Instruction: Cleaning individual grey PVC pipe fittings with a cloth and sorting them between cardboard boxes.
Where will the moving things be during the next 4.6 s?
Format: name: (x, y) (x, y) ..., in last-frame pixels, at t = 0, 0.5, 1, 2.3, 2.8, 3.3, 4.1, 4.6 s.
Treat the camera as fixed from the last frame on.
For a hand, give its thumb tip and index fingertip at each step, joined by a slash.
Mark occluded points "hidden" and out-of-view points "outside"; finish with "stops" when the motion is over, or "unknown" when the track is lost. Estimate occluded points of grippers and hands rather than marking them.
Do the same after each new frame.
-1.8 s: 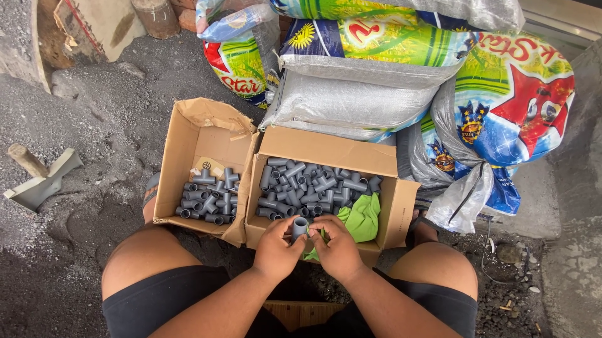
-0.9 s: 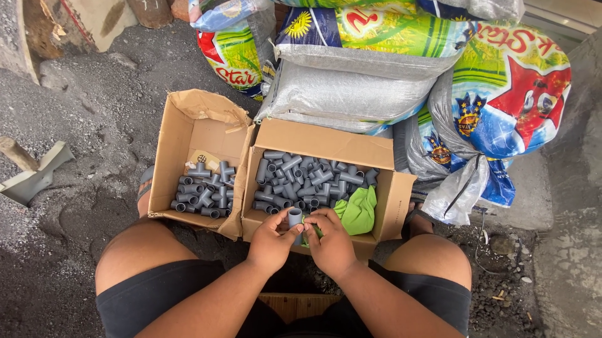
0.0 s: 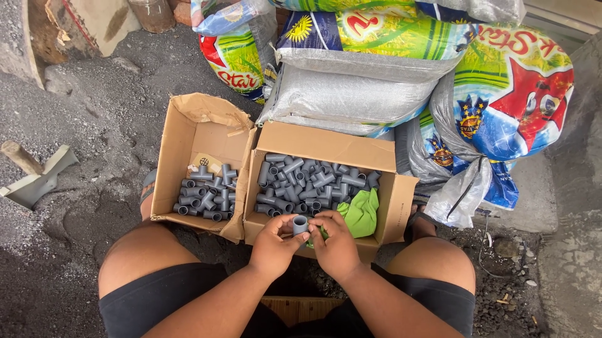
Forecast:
grey PVC tee fitting: (299, 225) (298, 230) (294, 228) (294, 234) (289, 229) (293, 224) (286, 225) (295, 225)
left hand: (306, 232)/(297, 217) (302, 228)/(294, 217) (298, 227)/(289, 216) (283, 227)/(295, 235) (282, 229)/(291, 232) (293, 228)/(295, 222) (292, 227)/(292, 225) (297, 234)/(298, 221)
right hand: (314, 225)/(312, 221) (311, 228)/(309, 223) (308, 231)/(306, 229) (300, 233)/(296, 225) (297, 233)/(295, 227) (304, 230)/(302, 226) (302, 232)/(300, 227) (306, 228)/(304, 218)

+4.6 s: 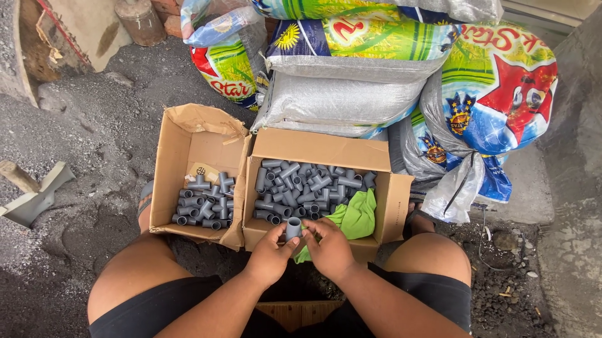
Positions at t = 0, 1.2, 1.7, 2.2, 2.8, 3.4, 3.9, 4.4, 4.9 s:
grey PVC tee fitting: (293, 230) (293, 235) (297, 240) (296, 240) (305, 239) (303, 239) (296, 236) (297, 235) (288, 233)
left hand: (296, 238)/(296, 226) (298, 244)/(296, 230) (296, 248)/(300, 231) (293, 247)/(296, 229) (294, 247)/(304, 240) (289, 249)/(300, 240) (301, 246)/(297, 226) (300, 246)/(296, 226) (288, 234)/(288, 229)
right hand: (305, 232)/(302, 222) (305, 234)/(301, 229) (308, 232)/(303, 228) (309, 233)/(305, 235) (312, 243)/(309, 241) (312, 230)/(308, 231) (311, 229)/(307, 226) (312, 227)/(308, 224) (306, 233)/(303, 225)

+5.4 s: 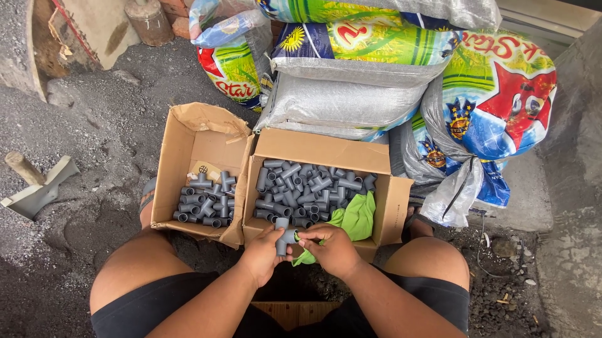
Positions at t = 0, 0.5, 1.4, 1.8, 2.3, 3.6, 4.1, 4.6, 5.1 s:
grey PVC tee fitting: (284, 236) (291, 252) (287, 237) (284, 233) (288, 234) (289, 232) (295, 232) (289, 221) (289, 225)
left hand: (282, 229)/(289, 231) (291, 238)/(300, 242) (290, 234)/(287, 222) (286, 230)/(280, 216) (288, 234)/(282, 215) (289, 236)/(283, 217) (295, 237)/(287, 215) (289, 232)/(281, 212) (293, 235)/(284, 220)
right hand: (300, 242)/(296, 235) (297, 241)/(293, 235) (297, 243)/(292, 233) (294, 241)/(301, 234) (301, 235)/(301, 225) (301, 236)/(298, 226) (307, 231)/(304, 227) (297, 244)/(295, 242) (299, 237)/(301, 243)

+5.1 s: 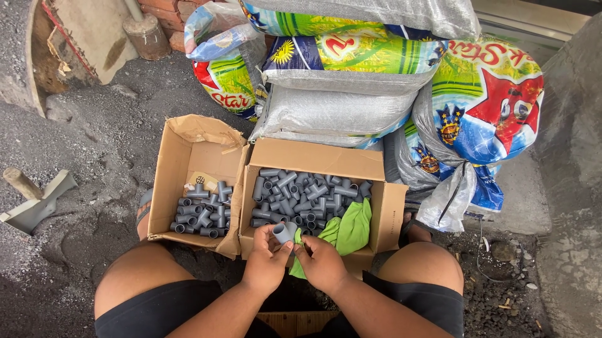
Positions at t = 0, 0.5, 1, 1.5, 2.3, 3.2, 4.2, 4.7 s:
grey PVC tee fitting: (285, 234) (283, 236) (291, 233) (295, 249) (290, 250) (289, 245) (291, 236) (285, 236)
left hand: (289, 244)/(280, 230) (291, 244)/(278, 232) (288, 237)/(282, 227) (285, 234)/(283, 248) (281, 230)/(286, 242) (277, 228)/(289, 238) (284, 236)/(293, 234) (281, 232)/(293, 241)
right hand: (294, 246)/(297, 252) (290, 251)/(295, 247) (294, 245)/(296, 241) (296, 241)/(293, 228) (296, 251)/(290, 236) (297, 251)/(295, 228) (297, 244)/(303, 228) (294, 252)/(292, 232)

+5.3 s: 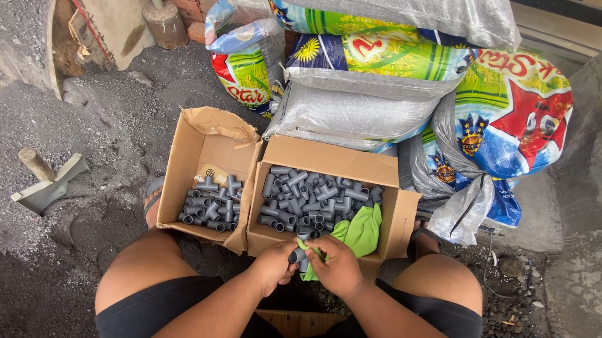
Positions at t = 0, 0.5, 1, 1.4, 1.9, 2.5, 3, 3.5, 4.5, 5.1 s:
grey PVC tee fitting: (298, 257) (301, 244) (296, 235) (300, 236) (292, 238) (286, 231) (248, 215) (223, 210) hidden hidden
green cloth: (357, 233) (359, 231) (358, 232) (358, 232) (352, 233) (348, 231) (353, 212) (372, 221) (363, 216) (365, 216)
left hand: (294, 242)/(304, 243) (294, 234)/(299, 247) (289, 231)/(301, 235) (290, 234)/(302, 238) (286, 238)/(298, 238) (279, 231)/(289, 226) (253, 219)/(243, 221) (236, 225)/(221, 216) (322, 227)/(313, 217) (290, 232)/(289, 223)
right hand: (307, 251)/(304, 244) (309, 248)/(308, 240) (310, 244)/(310, 239) (315, 238)/(311, 236) (305, 235)/(301, 227) (302, 238)/(295, 226) (375, 190)/(383, 177) (412, 195)/(411, 185) (355, 230)/(348, 223) (353, 233)/(346, 228)

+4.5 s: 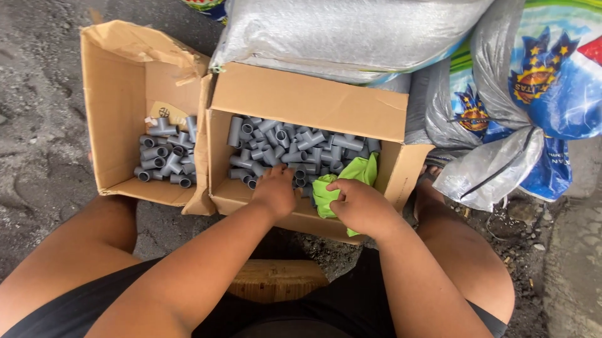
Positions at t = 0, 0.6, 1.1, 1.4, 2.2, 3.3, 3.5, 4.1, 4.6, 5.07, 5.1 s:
grey PVC tee fitting: hidden (267, 177) (289, 174) (301, 192) (273, 248) (268, 222) (261, 222) (268, 223) (267, 229) stops
green cloth: (346, 185) (349, 183) (338, 187) (342, 190) (344, 245) (326, 221) (324, 216) (322, 220) (329, 214) (325, 218) (326, 218)
left hand: (299, 187)/(291, 172) (266, 186)/(266, 174) (279, 175)/(277, 164) (292, 187)/(291, 172) (271, 244)/(265, 224) (258, 227)/(262, 203) (252, 223)/(256, 201) (256, 227)/(262, 203) (261, 232)/(263, 207) (255, 232)/(259, 208) (255, 232)/(258, 208)
right hand: (334, 205)/(327, 191) (330, 208)/(324, 197) (330, 191)/(322, 178) (322, 190)/(316, 178) (287, 262)/(282, 251) (267, 243)/(264, 233) (278, 224)/(278, 216) (267, 246)/(264, 232) (280, 235)/(281, 221) (275, 237)/(276, 229) (272, 239)/(273, 231)

